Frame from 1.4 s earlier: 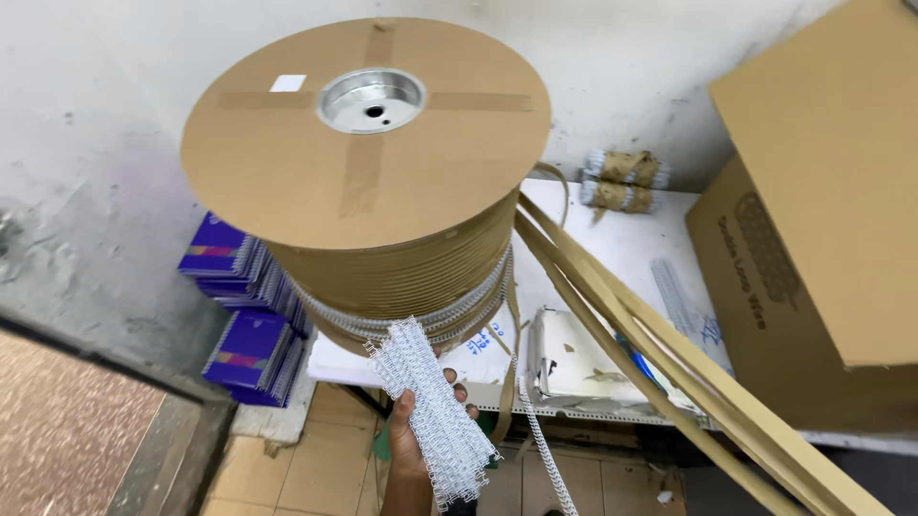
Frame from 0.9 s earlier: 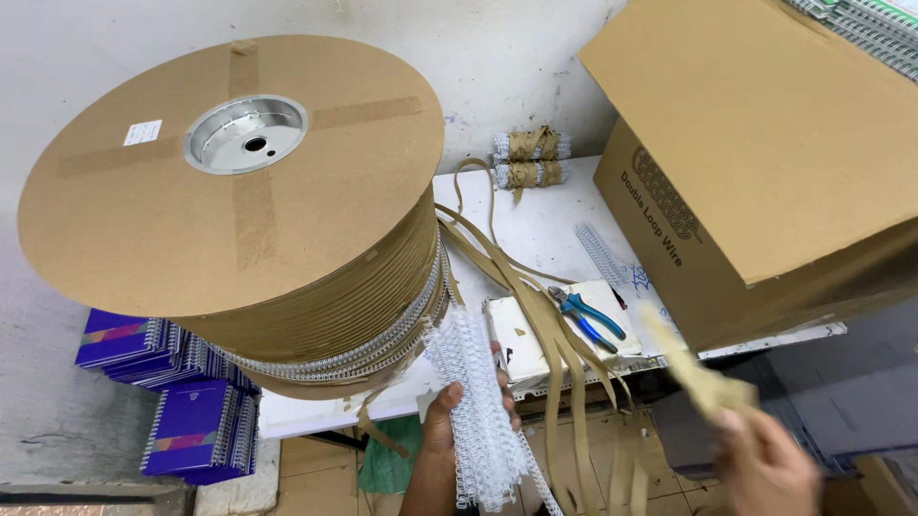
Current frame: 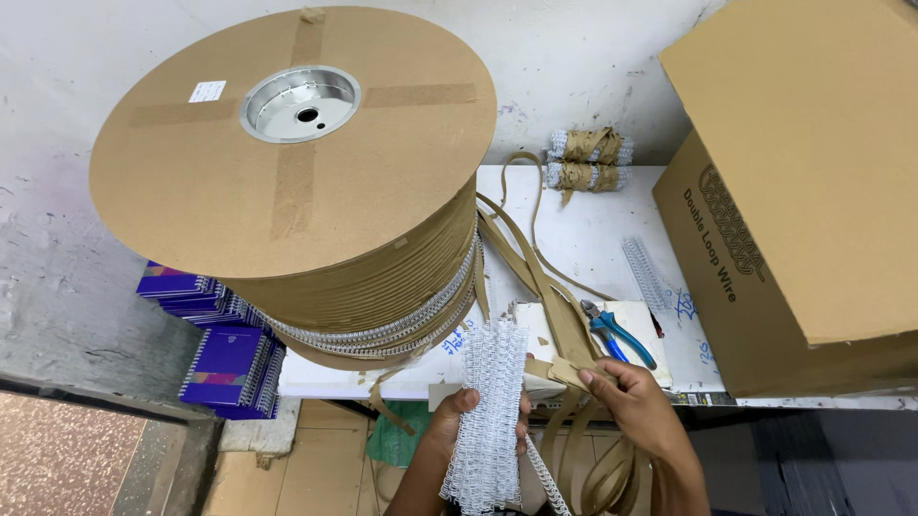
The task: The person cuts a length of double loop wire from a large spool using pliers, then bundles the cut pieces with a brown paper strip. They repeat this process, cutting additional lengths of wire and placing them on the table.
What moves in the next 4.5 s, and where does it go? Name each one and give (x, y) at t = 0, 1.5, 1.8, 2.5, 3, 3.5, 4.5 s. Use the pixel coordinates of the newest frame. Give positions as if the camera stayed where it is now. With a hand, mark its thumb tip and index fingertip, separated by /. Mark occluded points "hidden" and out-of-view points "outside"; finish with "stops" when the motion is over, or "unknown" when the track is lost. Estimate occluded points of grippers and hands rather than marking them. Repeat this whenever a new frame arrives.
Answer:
bundle of cut white wire pieces: (488, 416) (499, 299) (515, 242) (546, 289) (529, 282) (528, 283) (273, 224)
bunch of brown paper strips: (567, 370) (535, 286) (524, 249) (556, 288) (522, 280) (527, 285) (291, 243)
left hand: (480, 405)/(532, 371) (539, 324)/(493, 260) (538, 243)/(486, 220) (588, 310)/(534, 257) (542, 236)/(501, 268) (567, 289)/(510, 243) (242, 229)/(228, 161)
right hand: (585, 379)/(591, 405) (574, 348)/(560, 355) (538, 376)/(532, 394) (595, 348)/(594, 335) (541, 377)/(537, 379) (608, 351)/(610, 352) (691, 332)/(693, 318)

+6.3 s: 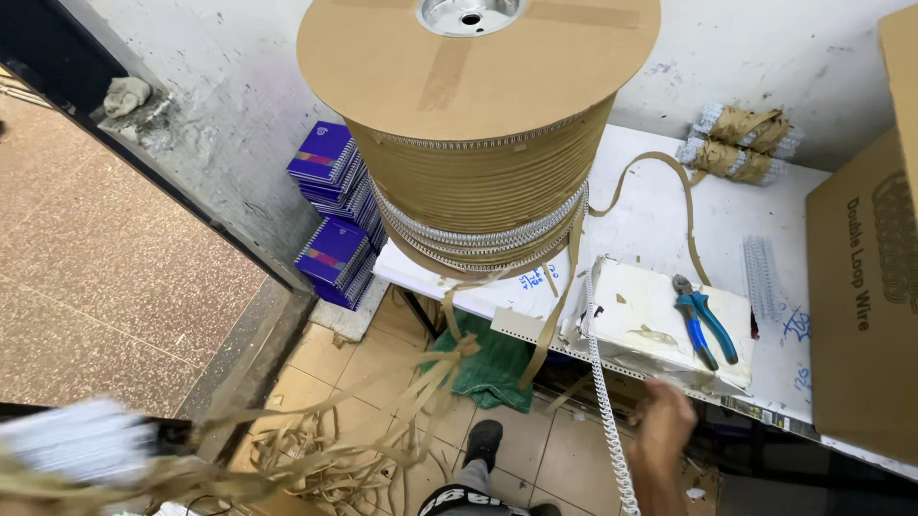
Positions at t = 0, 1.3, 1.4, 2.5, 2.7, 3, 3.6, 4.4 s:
bundle of cut white wire pieces: (65, 451) (457, 353) (441, 334) (489, 424) (456, 374) (475, 335) (507, 388) (515, 352)
bunch of brown paper strips: (201, 470) (475, 353) (459, 340) (508, 414) (488, 364) (489, 340) (509, 391) (516, 348)
left hand: (94, 491)/(113, 485) (475, 350)/(446, 333) (454, 329)/(431, 322) (510, 453)/(521, 442) (494, 384)/(496, 361) (494, 342)/(482, 324) (521, 375)/(492, 365) (481, 337)/(503, 354)
right hand: (652, 394)/(648, 385) (533, 371)/(534, 377) (491, 380)/(491, 393) (509, 388)/(510, 390) (509, 390)/(516, 406) (493, 402)/(498, 423) (542, 395)/(552, 404) (507, 382)/(491, 382)

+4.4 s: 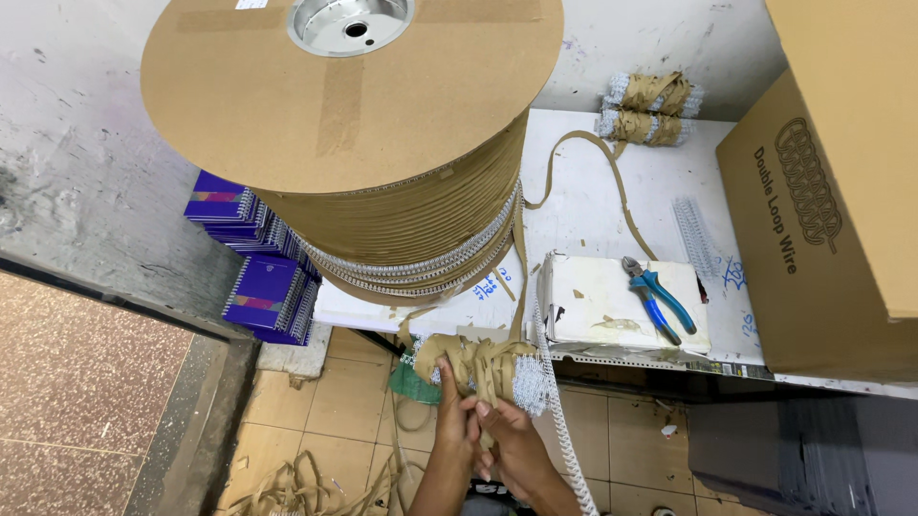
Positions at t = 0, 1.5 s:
bundle of cut white wire pieces: (480, 373) (432, 288)
bunch of brown paper strips: (480, 370) (430, 308)
long strand of white double loop wire: (559, 416) (570, 382)
left hand: (442, 369)/(469, 376) (447, 343)/(422, 303)
right hand: (480, 412)/(464, 415) (527, 388)/(522, 331)

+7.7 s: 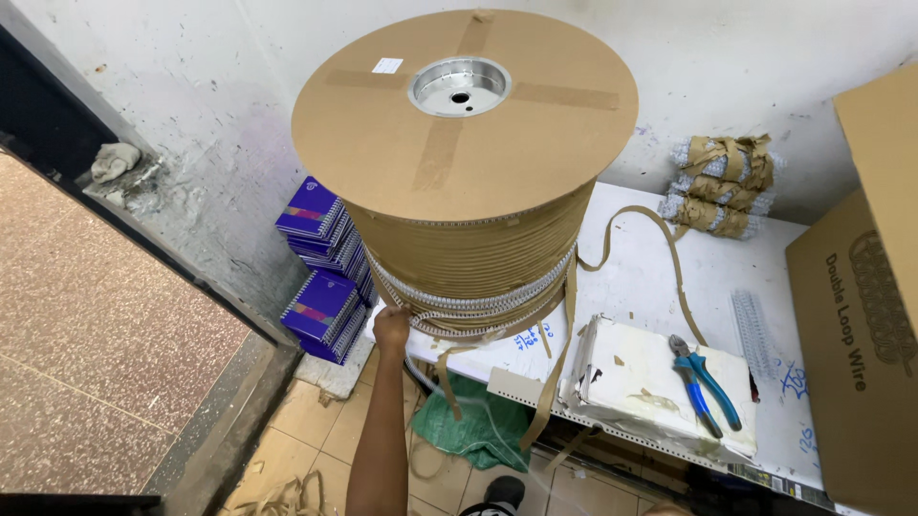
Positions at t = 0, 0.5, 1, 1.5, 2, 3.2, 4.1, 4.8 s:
blue-handled pliers: (700, 381) (700, 381) (700, 381) (700, 381) (700, 381) (700, 381) (698, 378) (615, 473)
long strand of white double loop wire: (419, 370) (447, 354) (450, 360) (587, 451) (628, 468) (635, 450) (590, 441) (517, 434)
left hand: (410, 305)/(408, 310) (406, 330)/(412, 331) (435, 336)/(435, 339) (508, 383)/(524, 383) (598, 501)/(580, 510) (598, 447)/(592, 473) (596, 445)/(604, 455) (602, 445)/(603, 447)

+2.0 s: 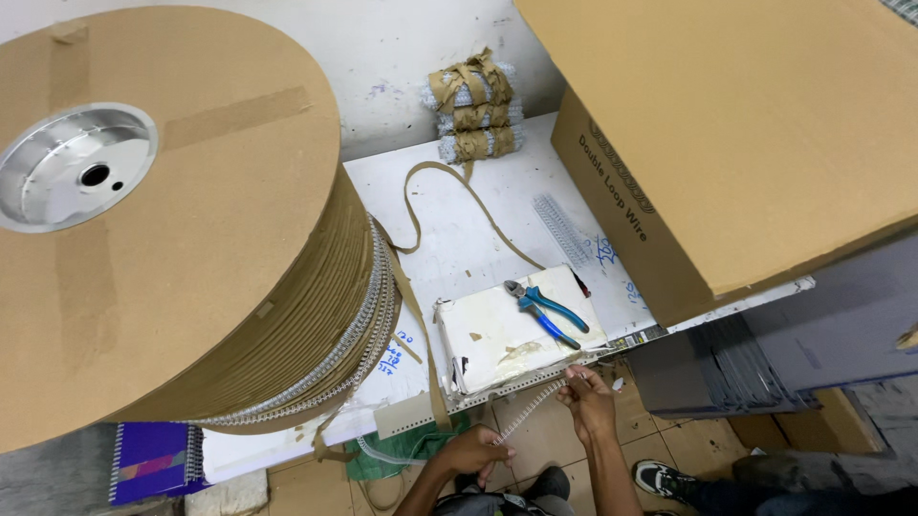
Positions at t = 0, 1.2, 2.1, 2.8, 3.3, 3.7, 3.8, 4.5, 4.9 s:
blue-handled pliers: (542, 310) (542, 310) (536, 306) (522, 418) (517, 417) (588, 390) (589, 391) (596, 385) (601, 386)
long strand of white double loop wire: (528, 410) (526, 387) (490, 405) (427, 454) (426, 466) (529, 386) (530, 386) (535, 388) (539, 392)
left hand: (521, 458)/(512, 476) (498, 410)/(505, 435) (495, 406)/(507, 406) (500, 406)/(501, 406) (511, 392)/(513, 405) (509, 396)/(510, 398) (508, 395)/(510, 395) (503, 397)/(503, 394) (509, 412)/(510, 409)
right hand: (566, 373)/(570, 370) (581, 375)/(592, 369) (528, 342)/(554, 302) (525, 442)/(512, 424) (504, 432)/(514, 446) (579, 365)/(578, 379) (579, 364)/(578, 378) (580, 363)/(582, 373) (584, 371)/(583, 372)

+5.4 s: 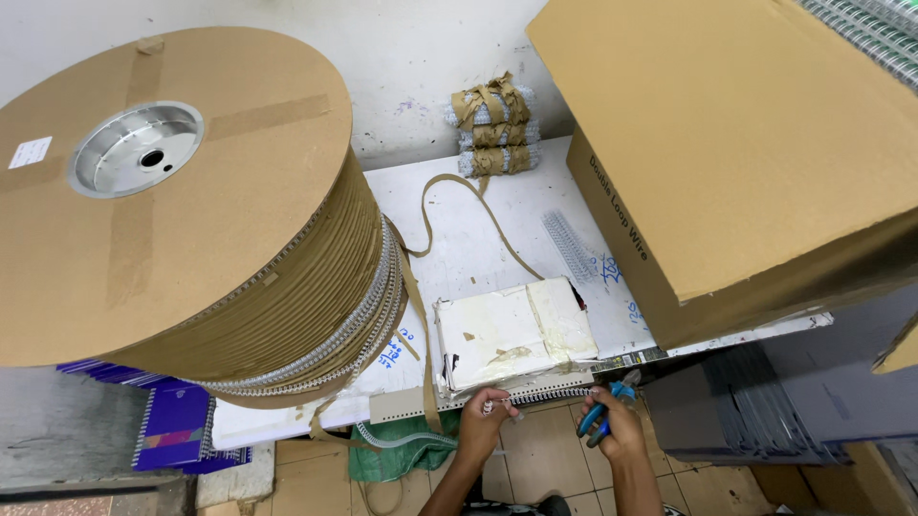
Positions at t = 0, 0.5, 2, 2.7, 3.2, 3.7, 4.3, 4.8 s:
blue-handled pliers: (608, 404) (579, 388) (582, 404) (515, 421) (507, 419) (548, 427) (589, 402) (604, 363)
long strand of white double loop wire: (542, 396) (528, 387) (515, 397) (479, 408) (415, 443) (422, 436) (523, 393) (520, 378)
short piece of white double loop wire: (488, 409) (509, 331) stops
left hand: (510, 409)/(511, 405) (509, 387)/(508, 378) (489, 408)/(478, 429) (490, 413)/(493, 412) (493, 409)/(496, 415) (502, 406)/(500, 408) (500, 402)/(501, 403) (484, 374)/(488, 367)
right hand: (594, 397)/(593, 394) (552, 397)/(555, 398) (563, 388)/(568, 395) (505, 439)/(511, 423) (503, 434)/(506, 434) (525, 420)/(533, 436) (578, 382)/(579, 390) (586, 360)/(581, 354)

